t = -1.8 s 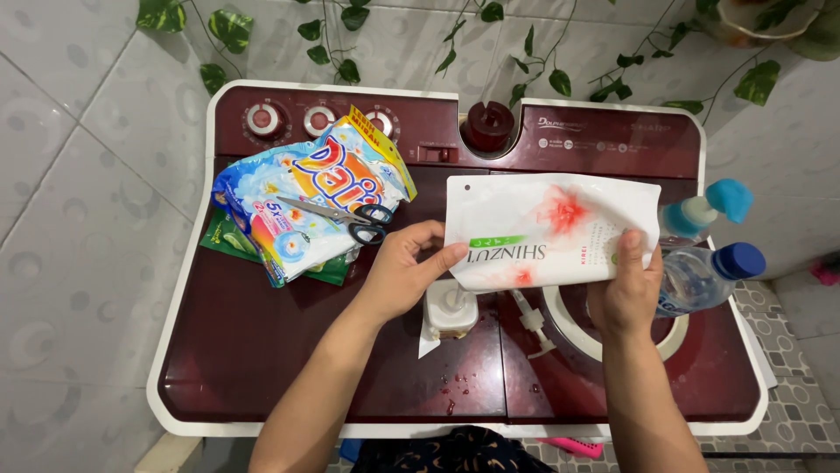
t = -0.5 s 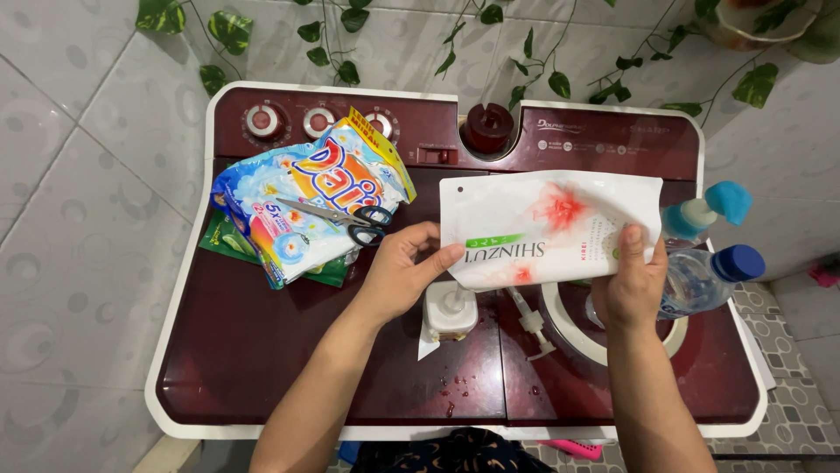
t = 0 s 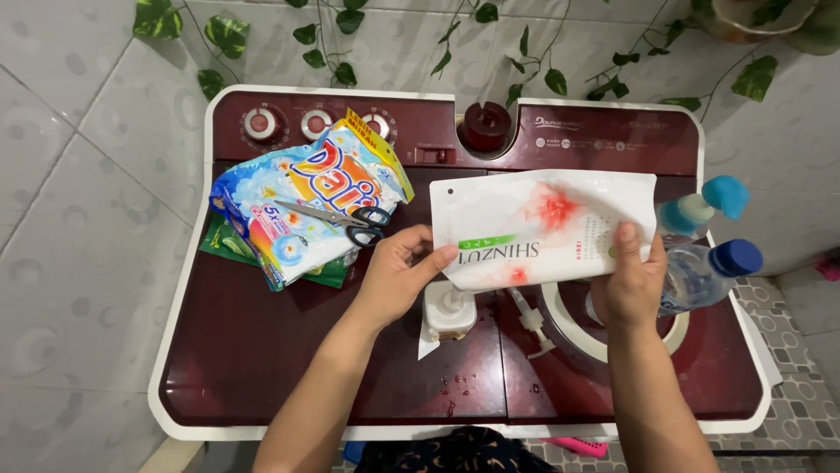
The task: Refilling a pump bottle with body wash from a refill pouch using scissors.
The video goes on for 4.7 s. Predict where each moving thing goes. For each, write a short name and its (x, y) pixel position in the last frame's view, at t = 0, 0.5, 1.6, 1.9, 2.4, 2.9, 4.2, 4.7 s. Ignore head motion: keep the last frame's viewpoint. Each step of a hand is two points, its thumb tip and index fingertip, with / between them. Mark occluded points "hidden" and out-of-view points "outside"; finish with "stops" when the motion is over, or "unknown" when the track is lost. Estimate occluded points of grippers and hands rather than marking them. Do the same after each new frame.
white Shinzui refill pouch: (543, 227) (538, 228) (537, 226) (535, 226) (534, 223) (529, 221) (522, 220) (521, 221)
left hand: (453, 252)/(456, 247) (449, 251)/(451, 248) (450, 254)/(453, 248) (447, 255)/(450, 248) (449, 257)/(454, 248) (447, 258)/(450, 247) (438, 261)/(444, 249) (438, 263)/(444, 250)
right hand: (628, 228)/(622, 205) (601, 278)/(620, 204) (589, 278)/(650, 201) (587, 271)/(585, 246) (594, 258)/(561, 228) (552, 273)/(542, 238) stops

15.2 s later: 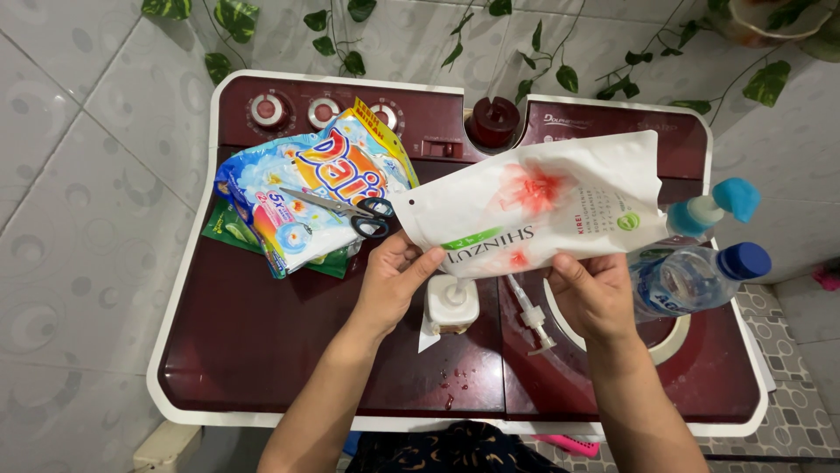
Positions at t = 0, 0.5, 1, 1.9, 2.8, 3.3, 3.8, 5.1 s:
right hand: (563, 261)/(562, 239) (565, 261)/(563, 227) (567, 260)/(564, 226) (566, 257)/(563, 221) (565, 257)/(563, 224) (566, 257)/(564, 222) (566, 257)/(564, 223) (547, 244)/(541, 215)

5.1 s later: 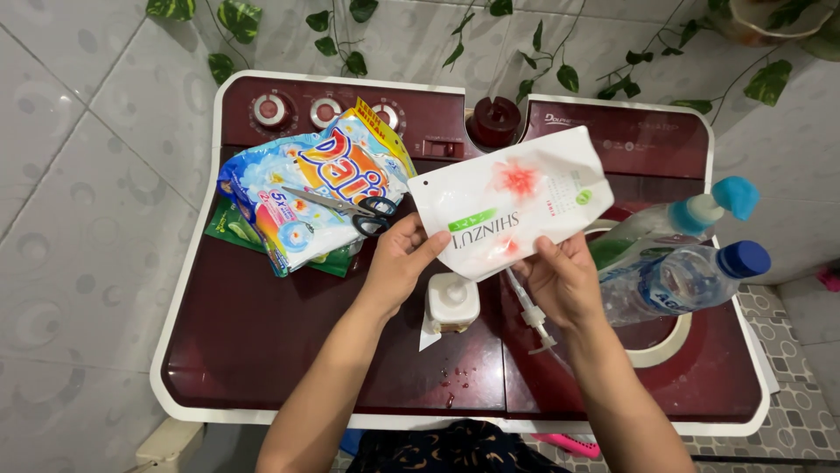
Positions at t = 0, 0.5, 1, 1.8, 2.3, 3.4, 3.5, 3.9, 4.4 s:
white Shinzui refill pouch: (511, 202) (492, 214) (486, 211) (461, 219) (453, 230) (456, 222) stops
white pump head with tube: (533, 315) (533, 315) (533, 315) (533, 315) (533, 315) (533, 315) (533, 315) (548, 340) (597, 385)
left hand: (445, 237)/(448, 218) (449, 230)/(445, 214) (451, 217)/(447, 202) (454, 215)/(450, 198) (442, 211)/(435, 201) (447, 324)/(444, 272) (451, 354)/(446, 272) (463, 335)/(445, 283) (473, 333)/(446, 281)
right hand: (544, 240)/(538, 211) (535, 238)/(526, 210) (530, 231)/(509, 216) (494, 261)/(498, 225) (482, 259)/(480, 254) (517, 348)/(523, 284) (525, 356)/(525, 290) (527, 336)/(536, 300) (550, 336)/(550, 300)

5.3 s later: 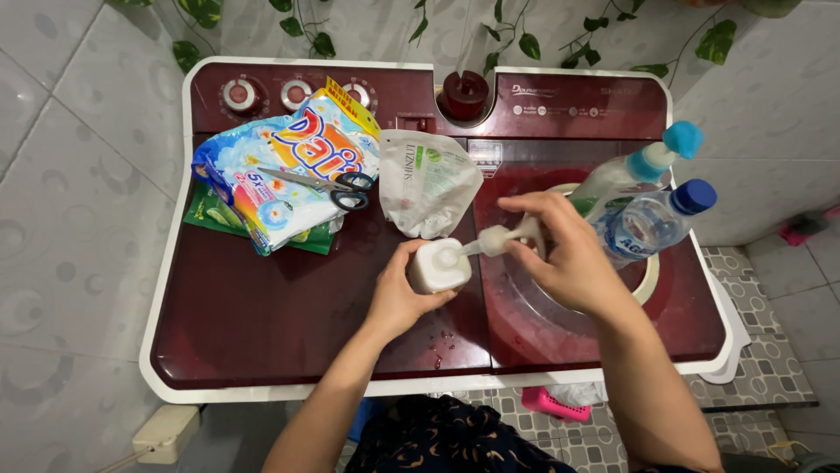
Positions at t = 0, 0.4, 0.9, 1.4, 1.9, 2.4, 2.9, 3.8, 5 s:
white pump head with tube: (493, 240) (470, 242) (457, 244) (460, 245) (459, 244) (460, 243) (453, 240) (455, 247) (449, 254)
left hand: (452, 293)/(428, 247) (457, 298)/(432, 246) (460, 295)/(432, 245) (459, 295)/(439, 242) (457, 294)/(438, 239) (456, 295)/(436, 238) (448, 290)/(434, 235) (451, 298)/(433, 240) (443, 312)/(435, 249)
right hand: (508, 249)/(503, 202) (482, 240)/(467, 197) (464, 249)/(457, 196) (458, 272)/(477, 177) (460, 265)/(480, 182) (455, 269)/(482, 178) (457, 261)/(479, 183) (459, 268)/(471, 189) (450, 279)/(448, 201)

